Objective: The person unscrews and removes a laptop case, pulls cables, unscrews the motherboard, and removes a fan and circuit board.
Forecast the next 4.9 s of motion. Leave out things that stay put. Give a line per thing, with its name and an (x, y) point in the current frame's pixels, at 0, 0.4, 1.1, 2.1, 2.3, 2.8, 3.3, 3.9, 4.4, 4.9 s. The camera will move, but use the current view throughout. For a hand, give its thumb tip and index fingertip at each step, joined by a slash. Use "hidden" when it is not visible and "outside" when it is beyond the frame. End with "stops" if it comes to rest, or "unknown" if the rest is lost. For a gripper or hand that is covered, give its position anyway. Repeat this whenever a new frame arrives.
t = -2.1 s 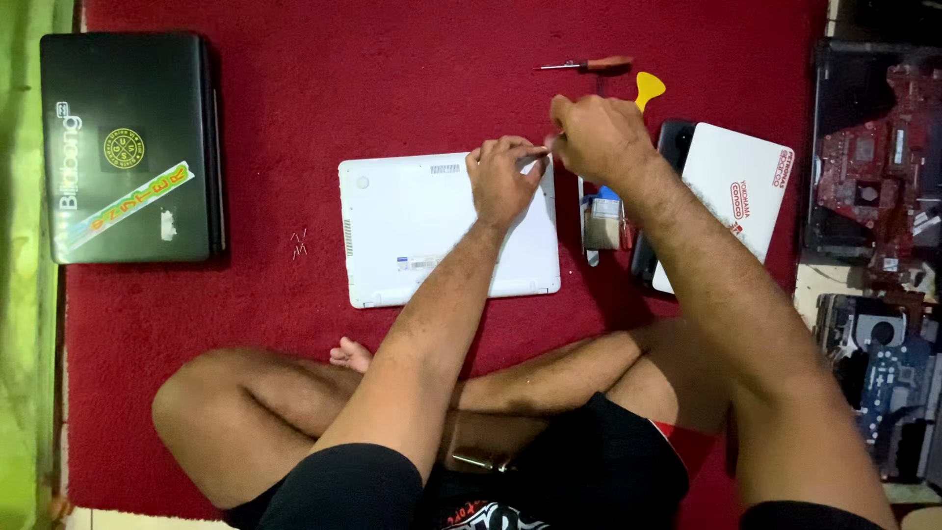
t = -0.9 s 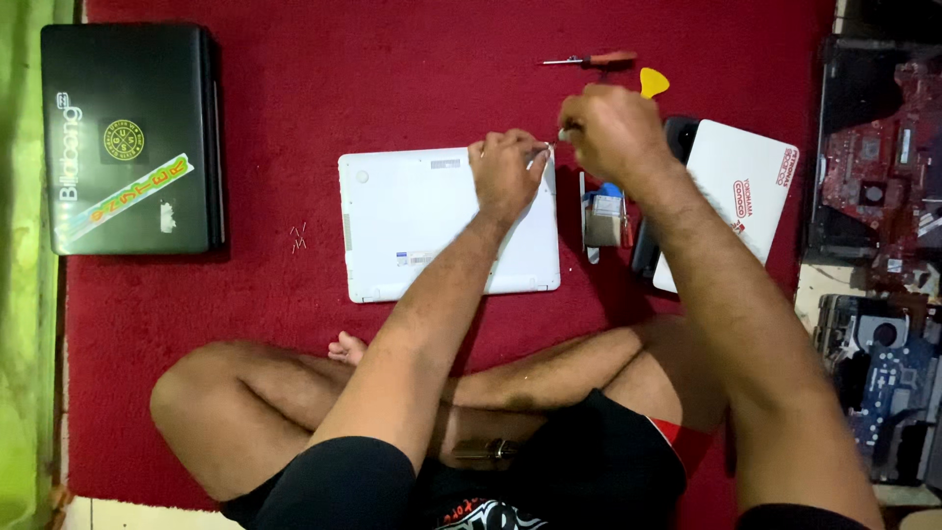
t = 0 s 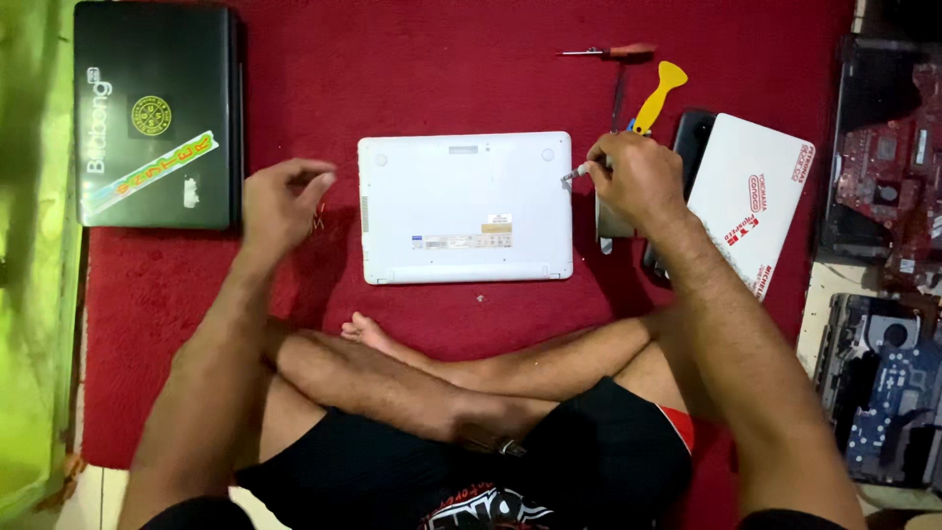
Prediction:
black and silver screwdriver: (587, 168) (555, 178) (518, 202) (536, 191) (554, 187) (590, 184) (607, 200) (647, 203) (622, 177) (589, 135)
left hand: (335, 179)/(334, 171) (308, 208)/(306, 202) (317, 222)/(316, 213) (334, 200)/(351, 190) (416, 201)/(428, 190) (563, 192)/(558, 183) (565, 187)/(561, 178) (567, 185)/(558, 184) (411, 135)/(407, 142) (312, 216)/(307, 214)
right hand: (591, 168)/(593, 161) (591, 169)/(594, 163) (574, 178)/(582, 153) (580, 172)/(582, 154) (586, 174)/(583, 151) (585, 173)/(588, 155) (581, 162)/(594, 151) (606, 169)/(597, 163) (597, 181)/(595, 162) (598, 148)/(600, 126)

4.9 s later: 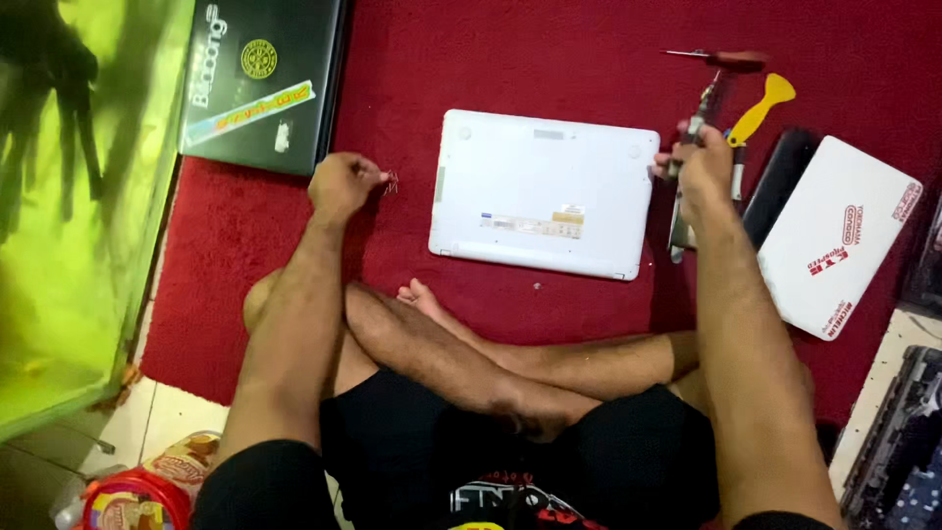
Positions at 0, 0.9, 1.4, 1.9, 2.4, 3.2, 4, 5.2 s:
white laptop: (542, 194) (542, 194) (532, 193) (556, 150) (514, 182) (512, 193) (522, 160) (494, 203)
black and silver screwdriver: (696, 125) (685, 172) (652, 211) stops
yellow plastic pry tool: (761, 107) (761, 107) (761, 107) (761, 107) (761, 107) (761, 107) (756, 87) (703, 119)
white keyboard top case: hidden hidden hidden hidden hidden (503, 259) (516, 212) (528, 239)
left hand: (381, 177)/(377, 174) (407, 174)/(402, 176) (450, 165)/(424, 164) (445, 154)/(409, 104) (431, 155)/(384, 125) (420, 314)/(412, 248) (404, 229)/(384, 188) (404, 225)/(405, 212)
right hand: (677, 148)/(682, 125) (678, 185)/(678, 182) (624, 191)/(640, 176) (694, 151)/(718, 147) (643, 184)/(636, 173) (662, 78)/(656, 101) (705, 106)/(729, 92) (701, 110)/(708, 107)

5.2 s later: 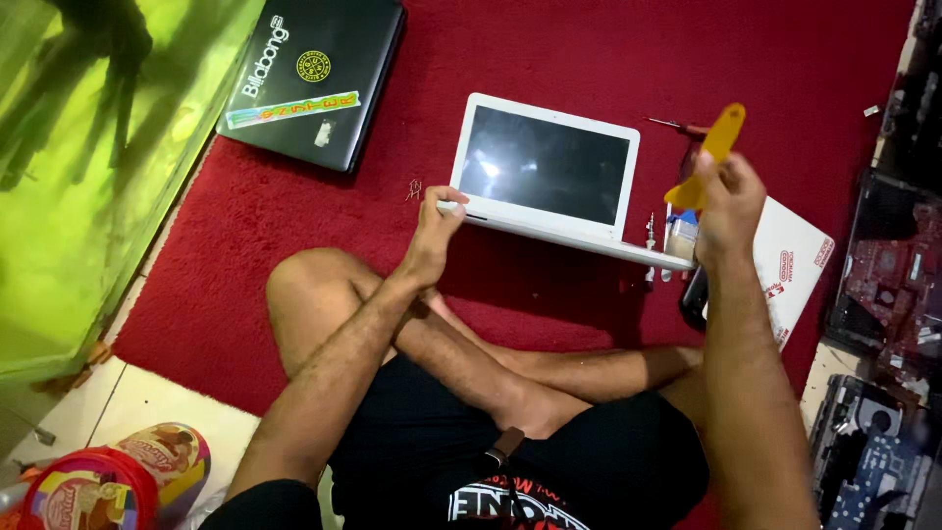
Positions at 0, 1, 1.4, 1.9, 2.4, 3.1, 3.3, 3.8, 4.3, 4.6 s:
yellow plastic pry tool: (708, 156) (451, 205) (598, 245) (756, 250) (482, 168) (464, 274) (460, 287) (452, 292) (464, 248) (484, 238)
white keyboard top case: (562, 236) (570, 242) (531, 225) (551, 236) (523, 246) (552, 256) (551, 258) (554, 258) (562, 224) (571, 231)
left hand: (459, 211)/(458, 203) (441, 202)/(450, 193) (441, 199)/(445, 191) (429, 209)/(427, 190) (433, 245)/(445, 228) (433, 240)/(439, 223) (439, 229)/(446, 216) (437, 230)/(434, 229) (432, 228)/(430, 211) (439, 230)/(432, 214)
right hand: (702, 154)/(706, 154) (457, 206)/(457, 211) (607, 247)/(606, 250) (735, 252)/(742, 244) (487, 211)/(482, 199) (481, 250)/(476, 256) (466, 258)/(458, 262) (461, 257)/(451, 265) (470, 217)/(467, 222) (488, 216)/(477, 207)

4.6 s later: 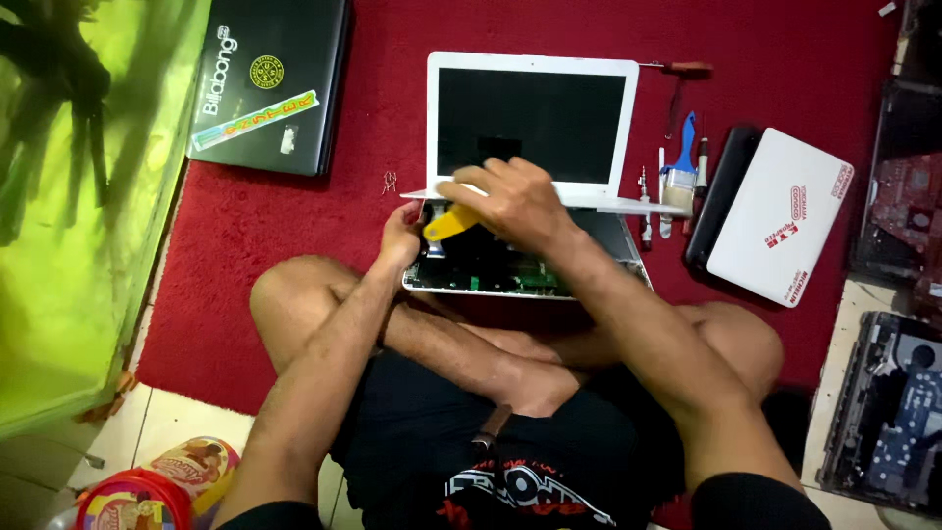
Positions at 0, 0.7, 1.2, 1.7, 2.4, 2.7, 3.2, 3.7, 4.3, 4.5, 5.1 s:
white laptop: (530, 180) (544, 150) stops
yellow plastic pry tool: (452, 222) (519, 208) (547, 206) (530, 212) (506, 220) (468, 211) (459, 211) (507, 268) (562, 248) (571, 237) (647, 180)
white keyboard top case: (545, 200) (564, 168) (545, 161) (547, 163) (551, 165) (552, 166) (553, 171) (557, 151) (486, 73) (324, 71) (299, 83)
left hand: (431, 215)/(423, 199) (465, 195)/(456, 157) (449, 175)/(442, 152) (454, 180)/(444, 150) (456, 178)/(446, 149) (467, 185)/(445, 150) (463, 192)/(448, 155) (454, 152)/(454, 146) (352, 108)/(352, 100) (239, 121)/(252, 123) (255, 134)/(263, 144)
right hand: (455, 198)/(442, 190) (530, 189)/(528, 188) (563, 222)/(540, 198) (529, 193)/(522, 177) (514, 237)/(514, 229) (474, 228)/(471, 210) (473, 227)/(468, 204) (499, 286)/(501, 253) (553, 260)/(553, 235) (552, 247)/(560, 229) (639, 197)/(649, 172)

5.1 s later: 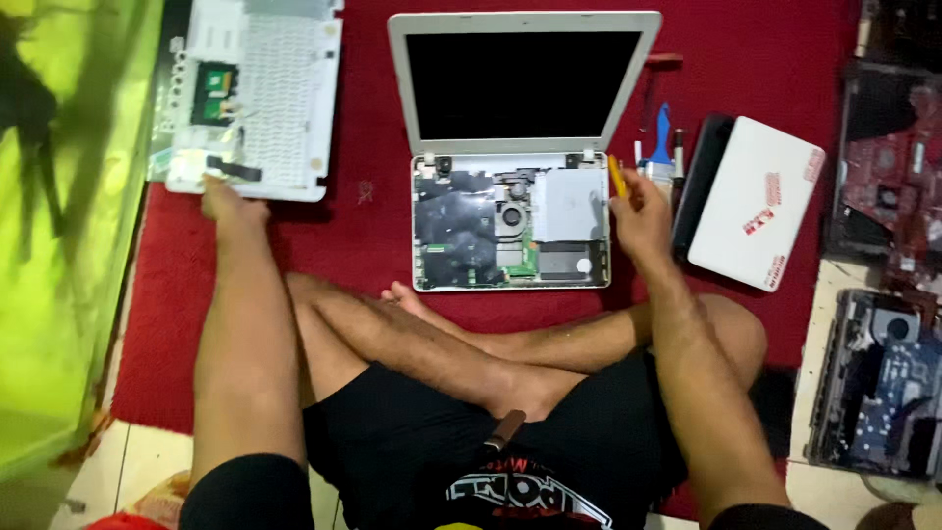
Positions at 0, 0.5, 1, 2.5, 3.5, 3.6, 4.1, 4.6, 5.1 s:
black and silver screwdriver: (627, 206) (627, 206) (628, 185) (494, 253) (532, 219) (547, 212) (557, 203) (554, 206) (530, 195)
yellow plastic pry tool: (618, 178) (657, 170) (657, 182) stops
white keyboard top case: (253, 96) (263, 94) (257, 140) stops
black insulating sheet: (456, 230) (456, 230) (456, 230) (456, 229) (367, 118) (299, 115) (268, 135) stops
left hand: (210, 152)/(220, 161) (224, 153)/(186, 176) (428, 220)/(409, 206) (436, 207)/(424, 173) (355, 127)/(342, 140) (282, 125)/(266, 117) (270, 129)/(195, 132) (453, 196)/(459, 183) (454, 197)/(461, 185)
right hand: (611, 196)/(619, 170) (655, 186)/(669, 161) (612, 209)/(619, 191) (480, 254)/(493, 253) (512, 228)/(517, 223) (531, 231)/(532, 207) (567, 211)/(567, 196) (560, 206)/(564, 204) (546, 203)/(535, 197)

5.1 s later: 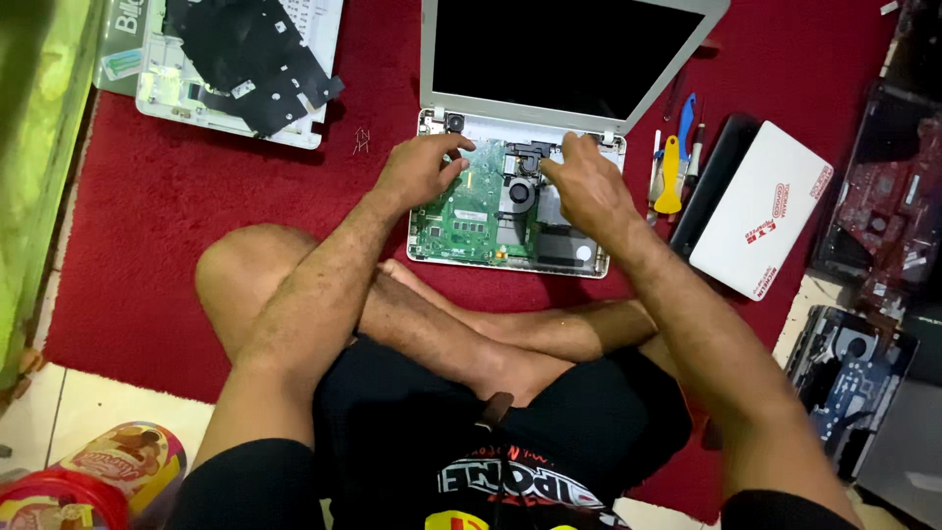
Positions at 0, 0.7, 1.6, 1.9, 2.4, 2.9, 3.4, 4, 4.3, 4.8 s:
black and silver screwdriver: (551, 172) (552, 180) (557, 181) (559, 177) (597, 170) (552, 178) (544, 165) (553, 167) (538, 168) (520, 169)
left hand: (463, 161)/(472, 148) (467, 173)/(476, 161) (534, 196)/(535, 184) (539, 194)/(539, 183) (424, 115)/(420, 114) (385, 123)/(372, 123) (475, 161)/(485, 153) (489, 187)/(497, 169) stops
right hand: (559, 182)/(549, 174) (559, 173)/(554, 160) (569, 180)/(564, 172) (571, 180)/(570, 172) (590, 173)/(595, 158) (541, 174)/(546, 170) (540, 161)/(542, 157) (548, 165)/(551, 161) (538, 168)/(545, 168) (526, 163)/(521, 163)

